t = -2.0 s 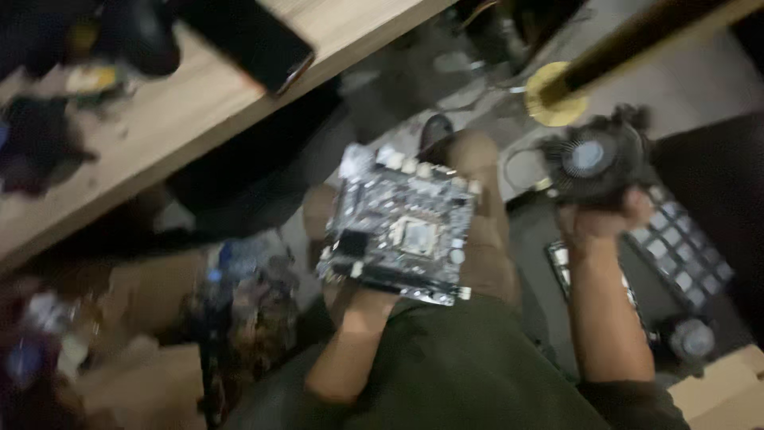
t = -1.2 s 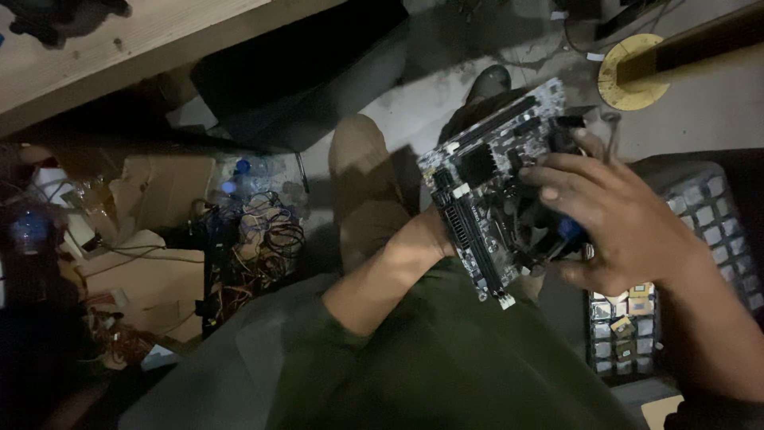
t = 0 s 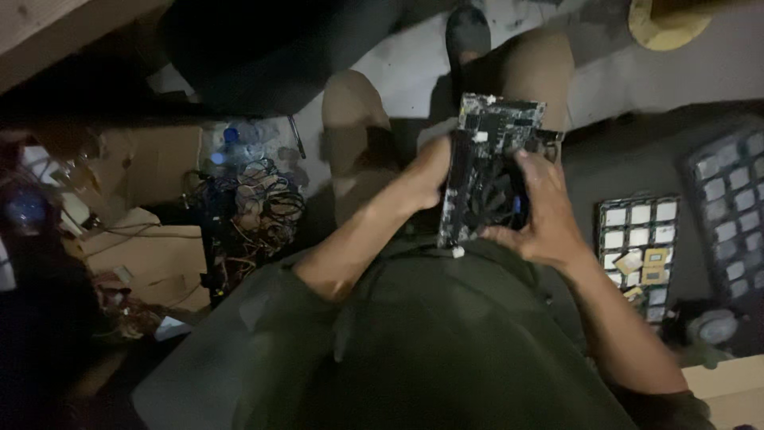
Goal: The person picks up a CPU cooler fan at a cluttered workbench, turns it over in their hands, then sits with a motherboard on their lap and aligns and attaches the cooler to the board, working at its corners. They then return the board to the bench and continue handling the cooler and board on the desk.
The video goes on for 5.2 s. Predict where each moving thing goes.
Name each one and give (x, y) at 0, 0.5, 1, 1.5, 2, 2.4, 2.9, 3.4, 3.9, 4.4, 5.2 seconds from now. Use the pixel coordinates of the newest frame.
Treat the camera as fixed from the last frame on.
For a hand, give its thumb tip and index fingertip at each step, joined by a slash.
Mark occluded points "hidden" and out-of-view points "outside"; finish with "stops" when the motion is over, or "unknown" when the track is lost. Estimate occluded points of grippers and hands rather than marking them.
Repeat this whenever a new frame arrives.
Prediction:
small computer motherboard: (492, 173) (502, 160) (494, 154) (495, 151) (494, 142) (498, 155) (502, 148) (502, 144) (502, 140) (494, 137) (527, 145)
black CPU cooler fan with blue label: (507, 201) (507, 186) (505, 174) (501, 163) (500, 154) (501, 168) (496, 167) (502, 160) (502, 156) (495, 154) (526, 143)
left hand: (469, 116)/(494, 135) (477, 173)/(485, 151) (481, 135)/(478, 115) (478, 135)/(464, 141) (476, 127)/(469, 124) (465, 167)/(477, 137) (452, 194)/(451, 123) (439, 183)/(449, 125) (445, 183)/(453, 126) (446, 171)/(451, 116) (478, 174)/(464, 109)
right hand: (483, 233)/(518, 152) (487, 220)/(518, 140) (497, 178)/(513, 130) (495, 144)/(507, 126) (486, 134)/(502, 124) (484, 145)/(501, 140) (470, 195)/(462, 178) (467, 194)/(452, 177) (472, 197)/(453, 177) (563, 138)/(574, 106) (518, 222)/(489, 190)

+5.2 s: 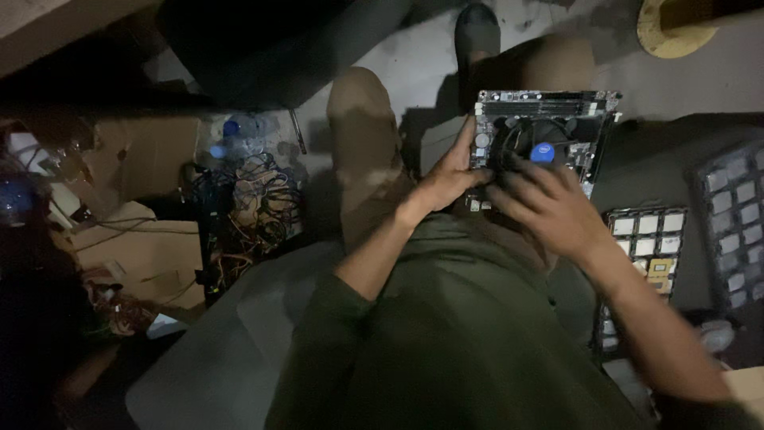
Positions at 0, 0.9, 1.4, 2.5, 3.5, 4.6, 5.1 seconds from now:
small computer motherboard: (540, 152) (541, 151) (530, 158) (529, 159) (455, 206) (403, 210) (450, 186)
black CPU cooler fan with blue label: (538, 149) (538, 145) (521, 158) (523, 163) (471, 215) (409, 212) (468, 187)
left hand: (488, 179)/(476, 112) (478, 174)/(488, 132) (474, 174)/(482, 144) (486, 185)/(474, 143) (456, 177)/(450, 151) (370, 192)/(366, 192) (437, 159)/(434, 145)
right hand: (528, 228)/(500, 195) (505, 192)/(488, 169) (569, 180)/(578, 176) (571, 191)/(574, 175) (477, 197)/(492, 172) (389, 219)/(393, 202) (448, 190)/(459, 173)

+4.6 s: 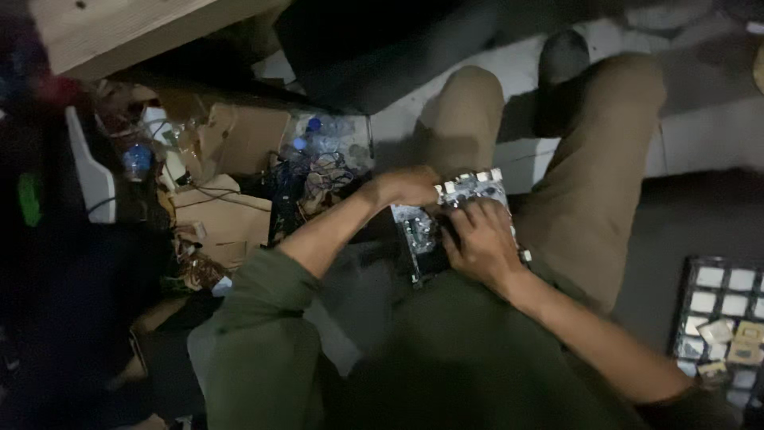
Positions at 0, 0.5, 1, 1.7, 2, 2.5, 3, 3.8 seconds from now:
small computer motherboard: (462, 227) (516, 208) (567, 176) (612, 198) (613, 201) (611, 198) (609, 200) (601, 206)
black CPU cooler fan with blue label: (468, 229) (536, 211) (574, 176) (622, 202) (624, 205) (636, 208) (636, 206) (621, 206)
left hand: (432, 205)/(428, 204) (507, 179)/(506, 166) (526, 151)/(526, 144) (571, 199)/(569, 188) (566, 202)/(565, 192) (569, 196)/(562, 192) (571, 194)/(571, 191) (555, 205)/(552, 196)
right hand: (446, 233)/(454, 217) (514, 211)/(528, 196) (545, 185)/(547, 153) (588, 220)/(599, 190) (587, 238)/(592, 191) (590, 218)/(596, 187) (591, 228)/(588, 190) (603, 242)/(592, 219)

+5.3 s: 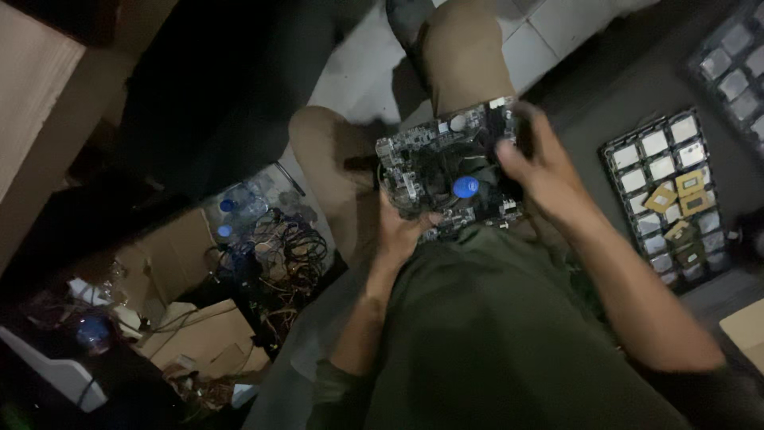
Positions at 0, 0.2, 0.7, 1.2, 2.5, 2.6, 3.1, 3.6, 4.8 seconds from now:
small computer motherboard: (451, 174) (457, 170) (472, 148) (456, 170) (458, 187) (456, 187) (451, 188) stops
black CPU cooler fan with blue label: (461, 182) (464, 173) (493, 139) (466, 160) (467, 195) (467, 194) (465, 185) (459, 183) (458, 194)
left hand: (441, 211)/(407, 167) (447, 213)/(413, 162) (447, 201)/(433, 149) (435, 216)/(399, 145) (420, 181)/(419, 170) (418, 182)/(418, 169) (409, 198)/(411, 173) (401, 188)/(403, 166) (405, 171)/(404, 175)
right hand: (499, 149)/(510, 109) (500, 187)/(520, 136) (527, 157)/(560, 110) (457, 159)/(448, 133) (485, 161)/(483, 146) (484, 153)/(484, 142) (485, 145)/(480, 133) (472, 137)/(476, 141) (487, 171)/(490, 163)

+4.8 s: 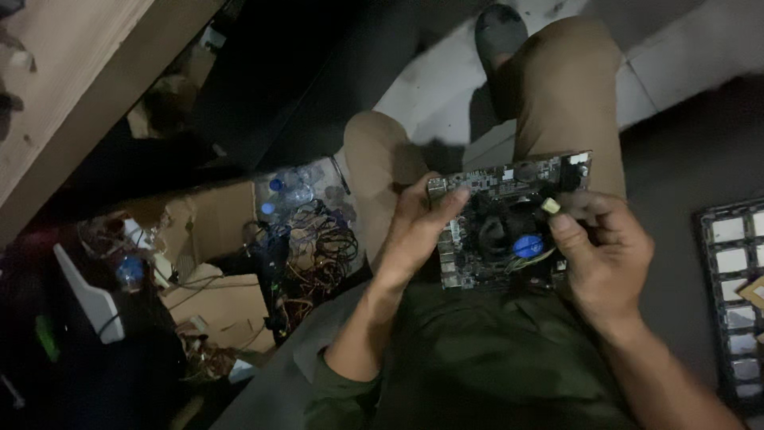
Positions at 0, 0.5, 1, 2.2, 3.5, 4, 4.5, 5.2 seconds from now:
small computer motherboard: (507, 225) (504, 226) (505, 228) (516, 220) (527, 213) (530, 211) (540, 151) (555, 139)
black CPU cooler fan with blue label: (518, 233) (510, 229) (513, 236) (524, 222) (538, 217) (564, 216) (588, 140) (606, 148)
left hand: (464, 194)/(461, 199) (474, 184)/(471, 164) (499, 190)/(490, 165) (473, 196)/(468, 179) (470, 204)/(451, 149) (484, 232)/(458, 180) (517, 202)/(476, 126) (525, 224)/(493, 141)
right hand: (559, 215)/(564, 207) (557, 208)/(561, 197) (562, 217)/(567, 208) (575, 202)/(584, 196) (593, 194)/(603, 187) (554, 262)/(552, 241) (549, 184)/(553, 164) (543, 190)/(550, 169)

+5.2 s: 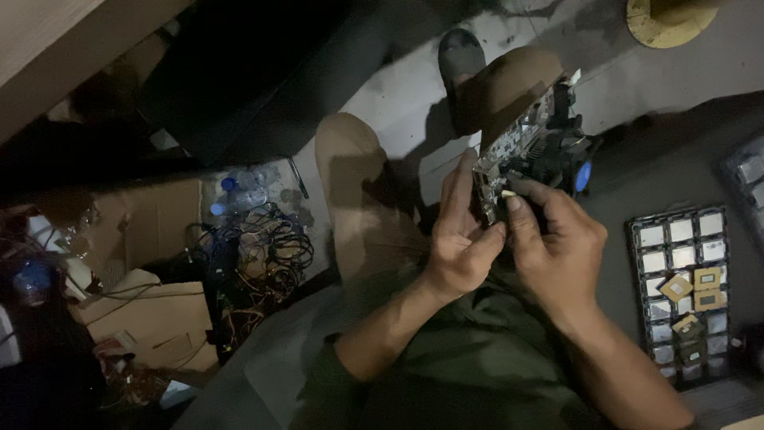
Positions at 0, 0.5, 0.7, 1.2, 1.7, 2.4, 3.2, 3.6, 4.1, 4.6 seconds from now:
small computer motherboard: (523, 155) (526, 158) (527, 159) (530, 161) (532, 161) (533, 162) (514, 169) (508, 169) (516, 180) (500, 177)
black CPU cooler fan with blue label: (563, 165) (564, 172) (567, 174) (567, 182) (568, 181) (569, 184) (539, 168) (509, 140) (523, 156) (501, 157)
left hand: (496, 228)/(470, 153) (495, 237)/(474, 167) (495, 236)/(472, 168) (492, 239)/(474, 176) (492, 233)/(474, 172) (493, 237)/(476, 184) (465, 199)/(438, 142) (430, 179)/(409, 115) (430, 172)/(422, 142) (417, 169)/(416, 148)
right hand: (514, 198)/(520, 180) (512, 208)/(517, 198) (508, 207)/(516, 201) (509, 212)/(514, 202) (519, 210)/(525, 204) (509, 212)/(516, 209) (550, 215)/(563, 194) (596, 182)/(569, 175) (635, 217)/(602, 180) (617, 216)/(577, 180)

